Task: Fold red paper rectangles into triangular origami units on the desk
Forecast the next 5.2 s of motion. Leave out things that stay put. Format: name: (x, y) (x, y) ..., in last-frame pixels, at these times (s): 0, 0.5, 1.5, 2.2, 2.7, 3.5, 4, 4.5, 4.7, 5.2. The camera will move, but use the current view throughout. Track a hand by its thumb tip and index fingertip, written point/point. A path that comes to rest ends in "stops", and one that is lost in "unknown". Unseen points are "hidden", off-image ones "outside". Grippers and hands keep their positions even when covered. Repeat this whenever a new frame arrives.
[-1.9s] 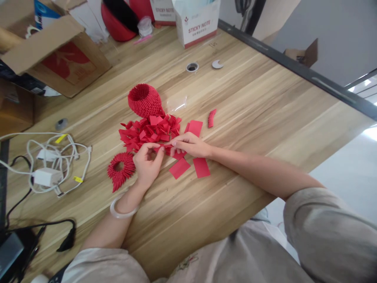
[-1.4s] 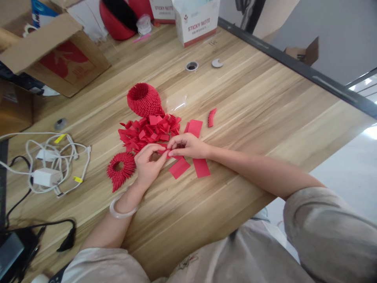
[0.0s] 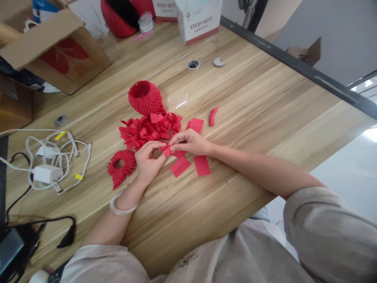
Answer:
red paper rectangle: (180, 166) (180, 166) (180, 166) (180, 166) (180, 166) (180, 166) (178, 165) (163, 147) stops
left hand: (170, 149)/(166, 146) (172, 151)/(168, 146) (164, 146)/(163, 143) (166, 147)/(165, 144) (166, 147)/(166, 146) (182, 165)/(177, 161) (181, 166)/(186, 165) (167, 147)/(162, 142) (169, 147)/(159, 139) (166, 147)/(166, 148)
right hand: (170, 150)/(169, 149) (170, 150)/(168, 149) (170, 145)/(173, 141) (170, 147)/(174, 143) (170, 148)/(176, 145) (173, 131)/(172, 127) (173, 130)/(174, 133) (169, 141)/(171, 144) (170, 143)/(172, 141) (169, 150)/(166, 142)

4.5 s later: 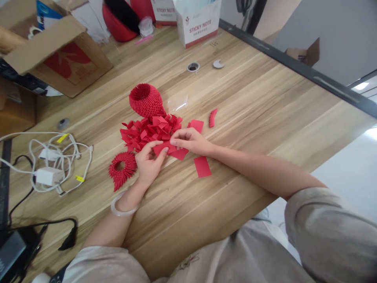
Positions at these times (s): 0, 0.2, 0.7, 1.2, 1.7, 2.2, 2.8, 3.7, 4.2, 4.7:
red paper rectangle: (164, 149) (164, 148) (164, 148) (169, 155) (169, 166) (169, 167) (172, 164) (170, 163) (171, 153) (180, 147)
left hand: (167, 149)/(163, 143) (169, 149)/(160, 141) (167, 149)/(167, 150) (167, 153)/(166, 149) (169, 165)/(167, 158) (169, 165)/(168, 159) (176, 166)/(173, 160) (169, 164)/(164, 158) (174, 149)/(176, 151) (181, 147)/(182, 147)
right hand: (169, 143)/(172, 145) (170, 145)/(173, 143) (170, 152)/(167, 144) (170, 157)/(170, 152) (168, 168)/(167, 165) (169, 168)/(168, 167) (172, 157)/(175, 156) (170, 161)/(173, 160) (170, 153)/(177, 151) (182, 151)/(180, 144)

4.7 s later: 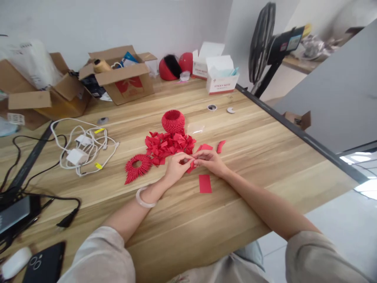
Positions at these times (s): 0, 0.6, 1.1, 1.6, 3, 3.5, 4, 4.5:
red paper rectangle: (193, 160) (196, 159) (195, 159) (196, 159) (198, 160) (195, 160) (195, 160) (198, 151)
left hand: (193, 161)/(193, 162) (193, 162)/(195, 158) (193, 159)/(195, 158) (195, 160)/(196, 159) (197, 159)/(196, 157) (194, 160)/(195, 158) (194, 161)/(195, 159) (185, 154)/(184, 150)
right hand: (194, 163)/(192, 158) (198, 157)/(197, 155) (197, 157)/(196, 156) (199, 157)/(199, 159) (202, 158)/(200, 158) (198, 159)/(198, 159) (197, 159)/(198, 160) (200, 150)/(199, 151)

